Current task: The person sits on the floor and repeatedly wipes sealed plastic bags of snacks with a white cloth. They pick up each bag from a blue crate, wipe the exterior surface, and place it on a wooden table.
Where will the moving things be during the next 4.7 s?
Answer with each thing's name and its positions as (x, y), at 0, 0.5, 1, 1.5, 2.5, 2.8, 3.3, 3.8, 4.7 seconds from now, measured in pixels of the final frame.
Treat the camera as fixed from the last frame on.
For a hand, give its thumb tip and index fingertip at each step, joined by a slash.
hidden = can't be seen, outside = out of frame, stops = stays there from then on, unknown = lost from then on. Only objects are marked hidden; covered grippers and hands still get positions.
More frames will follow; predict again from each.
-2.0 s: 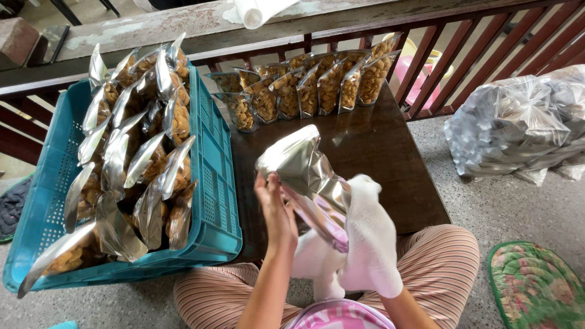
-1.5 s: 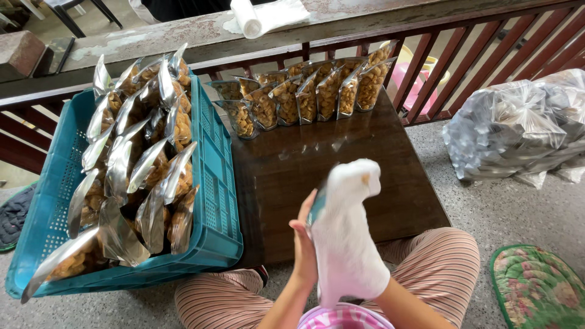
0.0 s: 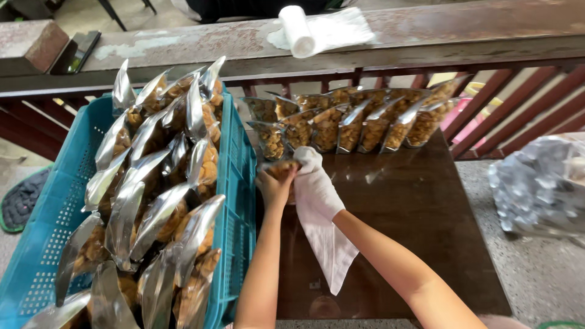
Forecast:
white cloth: (321, 212) (302, 177) (332, 203) (296, 254) outside outside outside outside outside
foil-backed snack bag: (280, 178) (269, 148) stops
foil-backed snack bag: (57, 315) (57, 315) (57, 315) (57, 315) (303, 326) outside outside outside outside
left hand: (296, 169)/(266, 166) (278, 162)/(254, 152) (293, 172)/(265, 160) (239, 261)/(242, 238) outside (379, 327)/(376, 324) outside/(389, 321) outside (363, 325)/outside
right hand: (301, 195)/(304, 181) (286, 168)/(288, 155) (318, 204)/(323, 190) (261, 283)/(260, 259) outside outside outside outside outside

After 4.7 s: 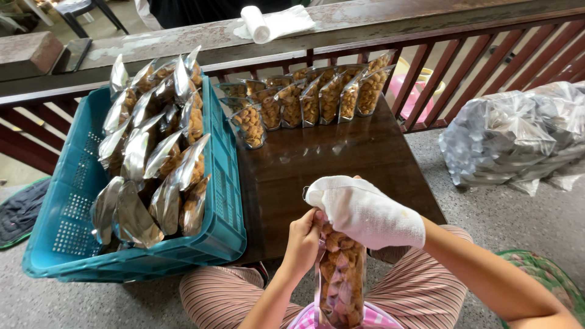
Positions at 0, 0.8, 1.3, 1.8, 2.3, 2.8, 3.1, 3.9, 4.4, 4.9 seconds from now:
white cloth: (366, 212) (362, 193) (355, 192) (360, 207) (338, 209) (332, 219) (321, 225) (323, 224) (322, 240) (329, 242)
foil-backed snack bag: (340, 272) (320, 251) (307, 242) (307, 226) (302, 206) (303, 213) (290, 197) (289, 200) (271, 194) (268, 194)
left hand: (320, 214)/(327, 223) (309, 199)/(310, 195) (295, 186)/(294, 189) (270, 173)/(272, 173) (305, 204)/(291, 182) (291, 234)/(299, 191) (279, 211)/(301, 186) (289, 215)/(290, 185) (260, 204)/(270, 187) (245, 199)/(263, 181)
right hand: (342, 224)/(327, 207) (333, 202)/(330, 192) (330, 203)/(326, 194) (319, 220)/(314, 189) (314, 206)/(305, 202) (302, 190)/(293, 182) (306, 195)/(294, 191) (304, 221)/(303, 215) (291, 223)/(293, 213) (298, 231)/(302, 205)

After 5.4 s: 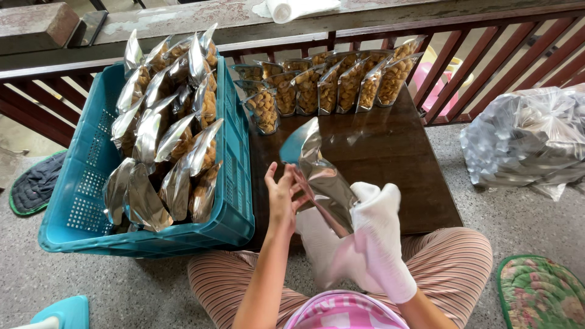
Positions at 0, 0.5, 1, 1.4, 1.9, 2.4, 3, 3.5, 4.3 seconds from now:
white cloth: (370, 242) (352, 227) (351, 229) (354, 221) (360, 204) (333, 158) (311, 132) (327, 149) (313, 190)
foil-backed snack bag: (320, 178) (322, 198) (314, 183) (320, 194) (316, 161) (307, 122) (283, 99) stops
left hand: (288, 169)/(281, 165) (300, 205)/(332, 179) (303, 197)/(320, 181) (312, 197)/(321, 175) (296, 151)/(304, 139) (302, 119)/(295, 117) (289, 120)/(285, 126) (310, 128)/(305, 129) (226, 141)/(225, 130)
right hand: (343, 216)/(347, 202) (319, 210)/(321, 202) (320, 213)/(320, 210) (331, 203)/(328, 204) (334, 188)/(333, 191) (312, 118)/(318, 121) (296, 101)/(308, 98) (315, 133)/(314, 124) (294, 164)/(295, 147)

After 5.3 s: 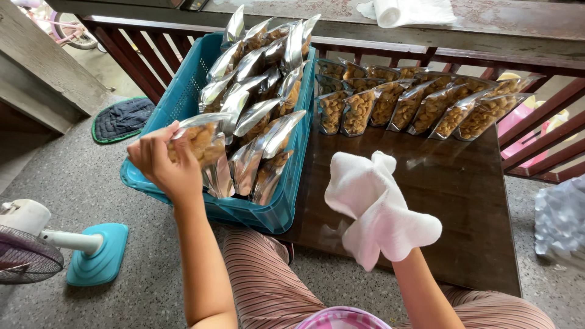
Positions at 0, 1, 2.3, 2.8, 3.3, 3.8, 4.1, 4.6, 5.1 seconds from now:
white cloth: (377, 208) (484, 301) (471, 256) (490, 263) (540, 264) (462, 281) (468, 263) (458, 256) (428, 245)
foil-backed snack bag: (194, 142) (400, 291) (408, 308) (398, 292) (386, 288) (387, 284) (390, 288) (387, 290) (385, 292)
left hand: (182, 132)/(178, 131) (416, 231)/(409, 239) (413, 244)/(419, 244) (405, 228)/(409, 236) (398, 224)/(399, 233) (396, 224)/(398, 236) (405, 232)/(398, 244) (414, 243)/(407, 242) (409, 247)/(402, 237)
right hand: (355, 188)/(353, 172) (461, 270)/(453, 250) (432, 255)/(434, 246) (446, 269)/(446, 253) (524, 247)/(521, 244) (458, 278)/(449, 263) (464, 259)/(457, 249) (468, 254)/(463, 240) (427, 271)/(432, 252)

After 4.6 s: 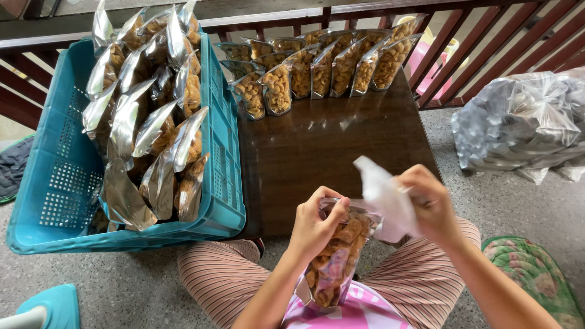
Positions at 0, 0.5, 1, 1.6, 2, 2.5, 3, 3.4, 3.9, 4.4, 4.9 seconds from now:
white cloth: (388, 201) (360, 199) (363, 200) (371, 201) (357, 184) (341, 172) (358, 186) (367, 177) (336, 178) (340, 190) (358, 202)
foil-backed snack bag: (336, 252) (337, 256) (340, 256) (338, 249) (334, 230) (338, 215) (322, 216) (338, 194) (335, 207) (322, 160) (313, 169)
left hand: (346, 202)/(341, 203) (344, 206)/(337, 199) (339, 203)/(346, 199) (328, 193)/(335, 197) (330, 187)/(332, 179) (326, 179)/(330, 174) (299, 164)/(305, 170) (314, 150)/(306, 146) (313, 176)/(329, 161) (313, 154)/(320, 155) (267, 159)/(290, 143)
right hand: (396, 197)/(389, 185) (365, 223)/(364, 205) (357, 210)/(358, 195) (371, 214)/(371, 198) (365, 191)/(354, 163) (343, 187)/(339, 171) (364, 192)/(360, 177) (359, 169)/(353, 160) (328, 186)/(329, 178) (322, 201)/(330, 186) (340, 204)/(344, 185)

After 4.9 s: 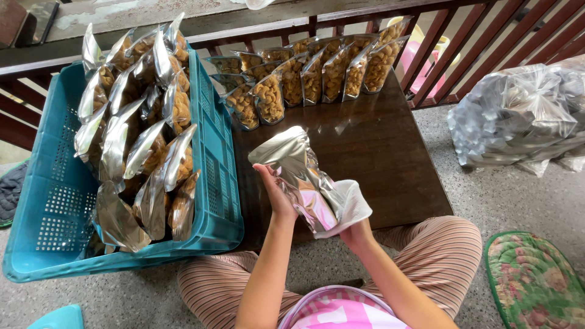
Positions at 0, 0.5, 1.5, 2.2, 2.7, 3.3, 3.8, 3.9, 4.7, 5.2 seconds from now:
white cloth: (349, 207) (346, 211) (333, 204) (331, 161) (326, 154) (315, 172) (283, 172) (285, 163) (178, 136) (351, 191)
foil-backed snack bag: (297, 178) (309, 178) (294, 154) (297, 99) (287, 91) stops
foil-backed snack bag: (90, 133) (90, 133) (90, 133) (90, 133) (90, 133) (90, 133) (90, 133) (90, 133) (52, 202) (314, 228)
left hand: (253, 170)/(277, 153) (294, 165)/(281, 157) (285, 157)/(287, 147) (290, 102)/(282, 97) (303, 119)/(293, 108) (307, 149)/(311, 145) (183, 133)/(183, 128) (147, 135)/(145, 126) (49, 120)/(34, 127) (286, 171)/(285, 168)
right hand: (329, 210)/(333, 191) (337, 212)/(337, 197) (308, 194)/(312, 177) (304, 115)/(307, 101) (314, 114)/(315, 102) (319, 168)/(310, 144) (319, 146)/(290, 129) (300, 120)/(271, 108) (147, 137)/(138, 98) (337, 173)/(332, 166)

